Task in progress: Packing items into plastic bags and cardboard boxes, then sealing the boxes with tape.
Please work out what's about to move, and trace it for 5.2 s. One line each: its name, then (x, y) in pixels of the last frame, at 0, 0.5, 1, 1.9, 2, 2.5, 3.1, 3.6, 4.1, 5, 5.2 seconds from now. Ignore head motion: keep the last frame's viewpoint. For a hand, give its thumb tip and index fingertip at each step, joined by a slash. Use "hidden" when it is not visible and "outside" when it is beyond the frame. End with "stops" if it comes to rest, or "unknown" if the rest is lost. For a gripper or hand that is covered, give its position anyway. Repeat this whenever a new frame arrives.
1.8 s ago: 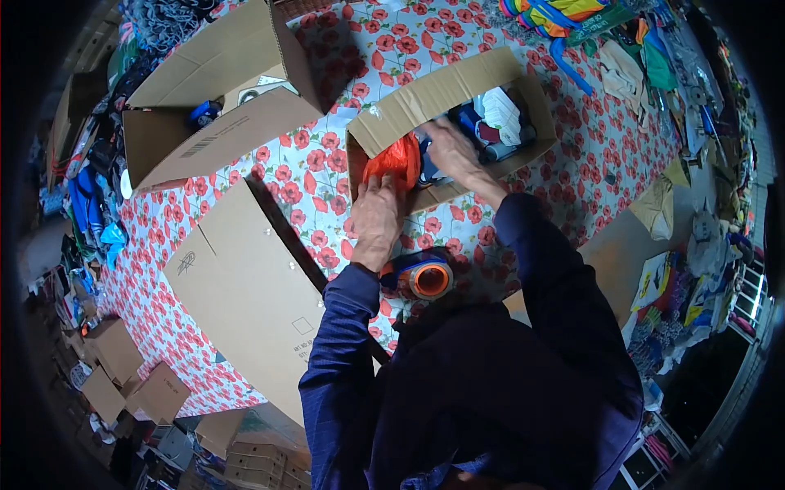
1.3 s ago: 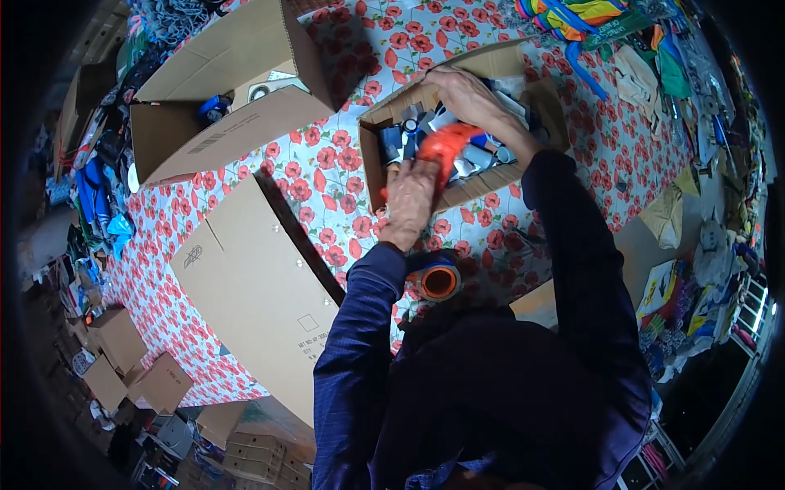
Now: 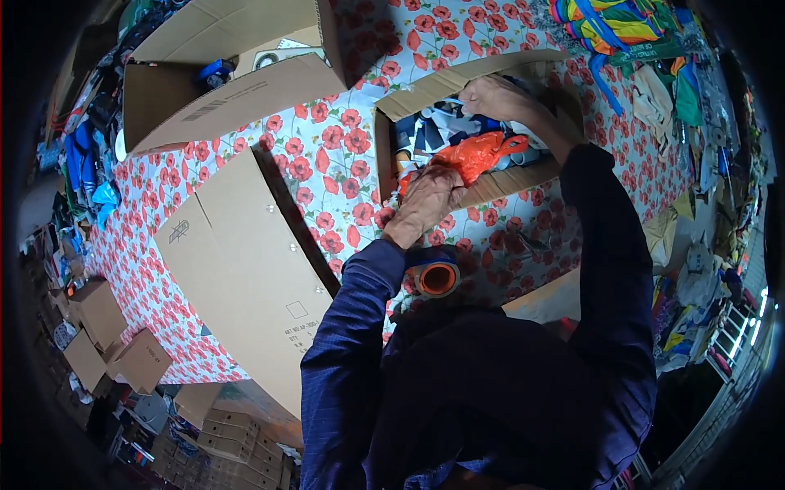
orange plastic bag: (473, 156) (448, 160) stops
small dark fabric swatch: hidden (447, 135) (426, 139) (426, 194) (407, 226) (303, 313) (299, 308) stops
left hand: (462, 192)/(457, 186) (444, 154)/(439, 144) (409, 148)/(415, 144) (404, 202)/(411, 190) (395, 225)/(403, 212) (305, 316)/(305, 310) (300, 316)/(297, 310) (303, 307)/(300, 305) (299, 310)/(299, 307) (413, 227)/(405, 206) (441, 182)/(430, 157)
right hand: (469, 110)/(472, 102) (462, 126)/(458, 130) (458, 134)/(451, 131) (439, 183)/(432, 182) (425, 212)/(421, 212) (314, 298)/(315, 302) (310, 293)/(313, 297) (311, 294)/(315, 296) (313, 292)/(315, 295) (462, 114)/(452, 95) (465, 104)/(452, 87)

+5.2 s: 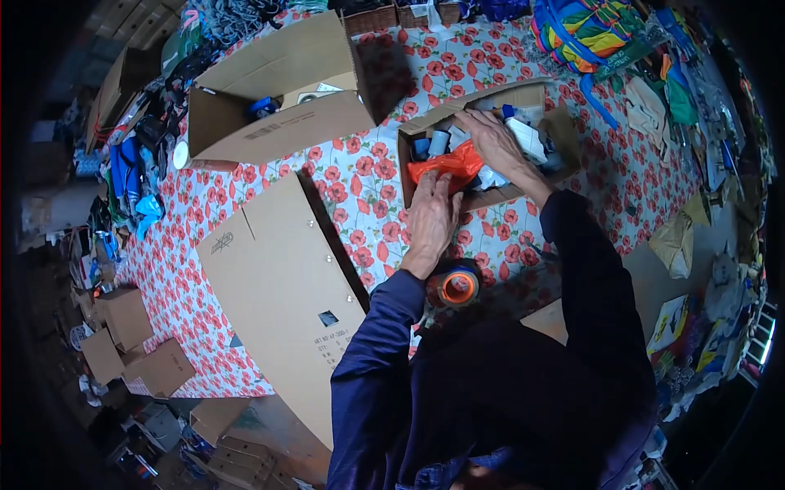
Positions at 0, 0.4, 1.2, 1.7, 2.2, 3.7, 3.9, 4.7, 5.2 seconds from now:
orange plastic bag: (450, 165) (468, 167) (496, 185) (490, 178) (510, 180) (509, 194) (511, 182) (515, 165) (515, 165)
left hand: (456, 196)/(446, 175) (464, 171)/(445, 153) (487, 205)/(478, 187) (451, 185)/(444, 165) (493, 200)/(491, 184) (494, 210)/(491, 193) (496, 209)/(494, 192) (503, 210)/(501, 195) (504, 212)/(503, 198)
right hand: (472, 131)/(460, 118) (453, 141)/(452, 136) (457, 151)/(459, 139) (465, 130)/(465, 128) (467, 153)/(460, 146) (465, 164)/(462, 155) (472, 136)/(472, 135) (471, 168)/(464, 159) (479, 165)/(479, 160)

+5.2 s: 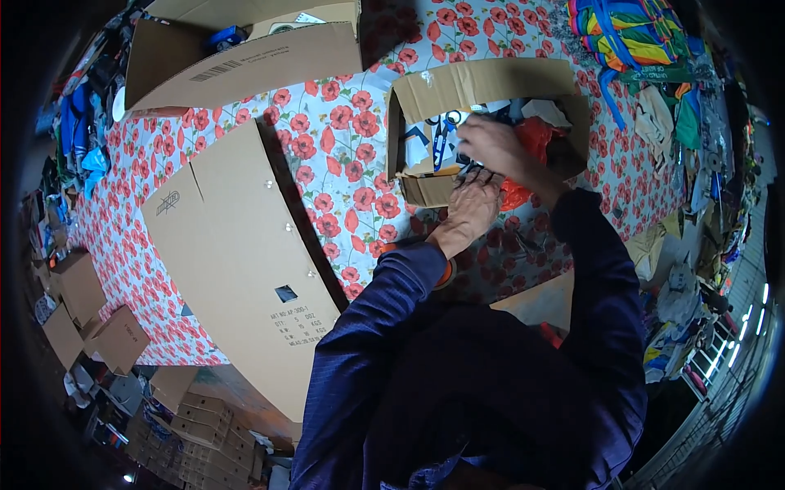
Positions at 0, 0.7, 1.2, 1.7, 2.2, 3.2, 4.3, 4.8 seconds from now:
small dark fabric swatch: (286, 293) (286, 293) (286, 293) (286, 293) (286, 293) (290, 281) (276, 316) (286, 321)
blue-gray fabric square: hidden hidden hidden (478, 153) (435, 171) (359, 301) (285, 293) (286, 291)
left hand: (497, 193)/(497, 177) (495, 198)/(493, 180) (490, 198)/(490, 177) (474, 179)/(468, 162) (424, 173)/(429, 170) (285, 288)/(286, 287) (277, 321)/(278, 320) (288, 326)/(288, 325)
right hand: (474, 135)/(475, 129) (459, 146)/(461, 138) (467, 143)/(469, 140) (484, 145)/(485, 139) (457, 172)/(453, 149) (376, 280)/(376, 278) (301, 274)/(306, 274) (306, 278)/(311, 265)

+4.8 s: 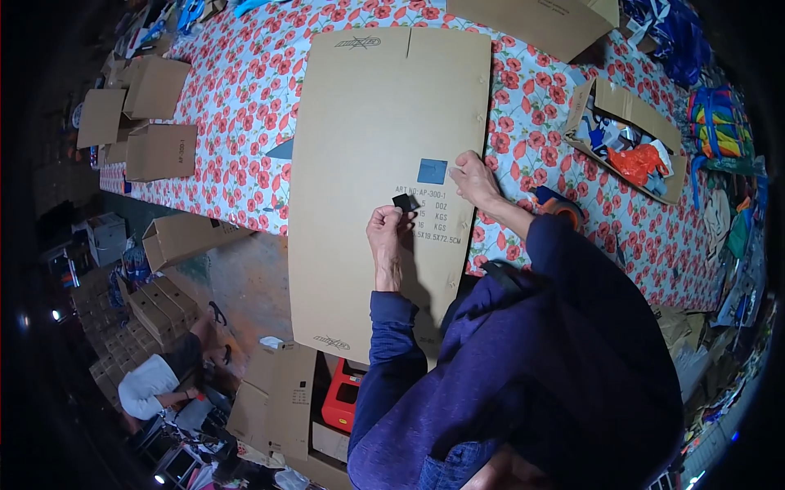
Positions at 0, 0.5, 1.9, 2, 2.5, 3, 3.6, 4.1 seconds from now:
small dark fabric swatch: (405, 203) (493, 202) (619, 149) hidden hidden hidden hidden hidden
blue-gray fabric square: hidden hidden hidden hidden hidden (500, 150) (525, 153) (631, 144)
left hand: (399, 212)/(398, 211) (440, 195)/(437, 183) (415, 176)/(413, 170) (412, 173)/(409, 166) (413, 168)/(412, 167) (415, 170)/(417, 169) (424, 193)/(425, 186) (425, 187)/(428, 181)
right hand: (450, 175)/(457, 170) (494, 205)/(490, 204) (611, 160)/(619, 152) (562, 168)/(563, 156) (451, 174)/(452, 169) (505, 163)/(507, 166) (529, 166)/(530, 168) (629, 154)/(628, 160)

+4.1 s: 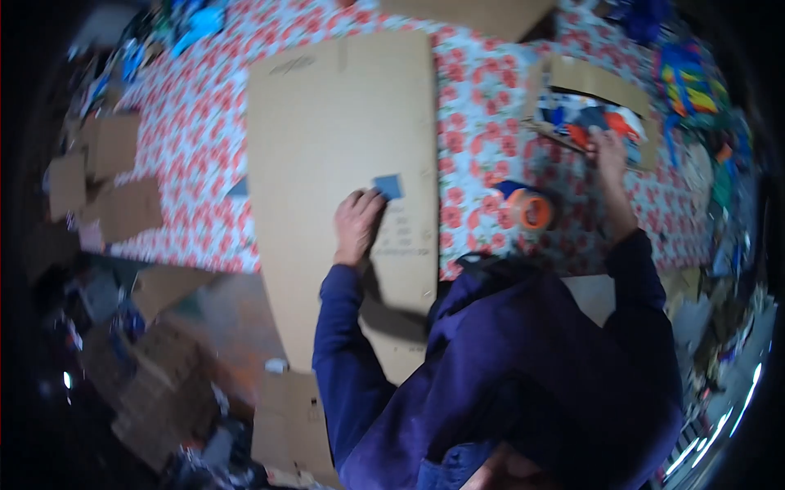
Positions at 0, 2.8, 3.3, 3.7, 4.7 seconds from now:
blue-gray fabric square: (592, 119) (489, 151) stops
orange and blue tape dispenser: (526, 205) (522, 207) (509, 204) (458, 223) (427, 197)
left hand: (381, 206)/(383, 199) (372, 206)/(374, 199) (372, 210)/(365, 197) (410, 219)/(432, 216) (356, 188)/(353, 191)
right hand: (592, 128)/(592, 134) (521, 212)/(515, 185) (520, 204)/(511, 182) (485, 241)/(458, 205) (450, 212)/(433, 204)

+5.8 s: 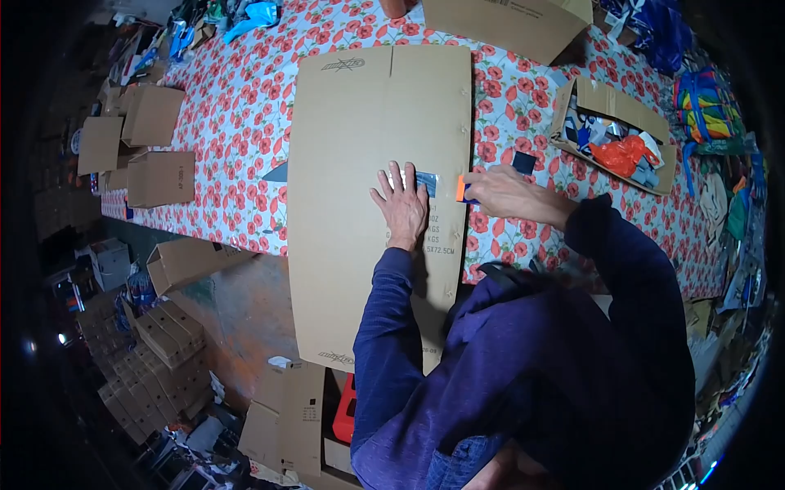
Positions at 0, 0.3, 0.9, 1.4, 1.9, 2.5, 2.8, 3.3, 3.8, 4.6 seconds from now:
blue-gray fabric square: (426, 185) (426, 185) (426, 185) (426, 185) (369, 175) hidden hidden hidden hidden hidden
blue-gray fabric square: (524, 162) (524, 162) (524, 162) (524, 162) (524, 162) (524, 162) (524, 162) (523, 164) (525, 161) (501, 166)
orange and blue tape dispenser: (469, 189) (510, 201) (573, 223) (587, 228) (600, 232) stops
flattened printed cardboard carton: (375, 196) (375, 196) (375, 196) (378, 238) (355, 245) (287, 217) (334, 187) (366, 182) (368, 176) (374, 177)
left hand: (424, 187)/(407, 167) (434, 187)/(416, 164) (470, 245)/(459, 220) (453, 302)/(433, 288) (383, 329)/(370, 313) (210, 350)/(209, 338) (250, 275)/(243, 262) (284, 252)/(270, 243) (303, 236)/(288, 226) (433, 207)/(425, 189)
right hand: (484, 194)/(480, 194) (461, 195)/(459, 192) (557, 225)/(549, 206) (454, 190)/(456, 194) (429, 229)/(419, 221) (522, 212)/(519, 210) (544, 176)/(543, 172) (528, 170)/(531, 164) (526, 174)/(529, 171) (511, 176)/(511, 174)

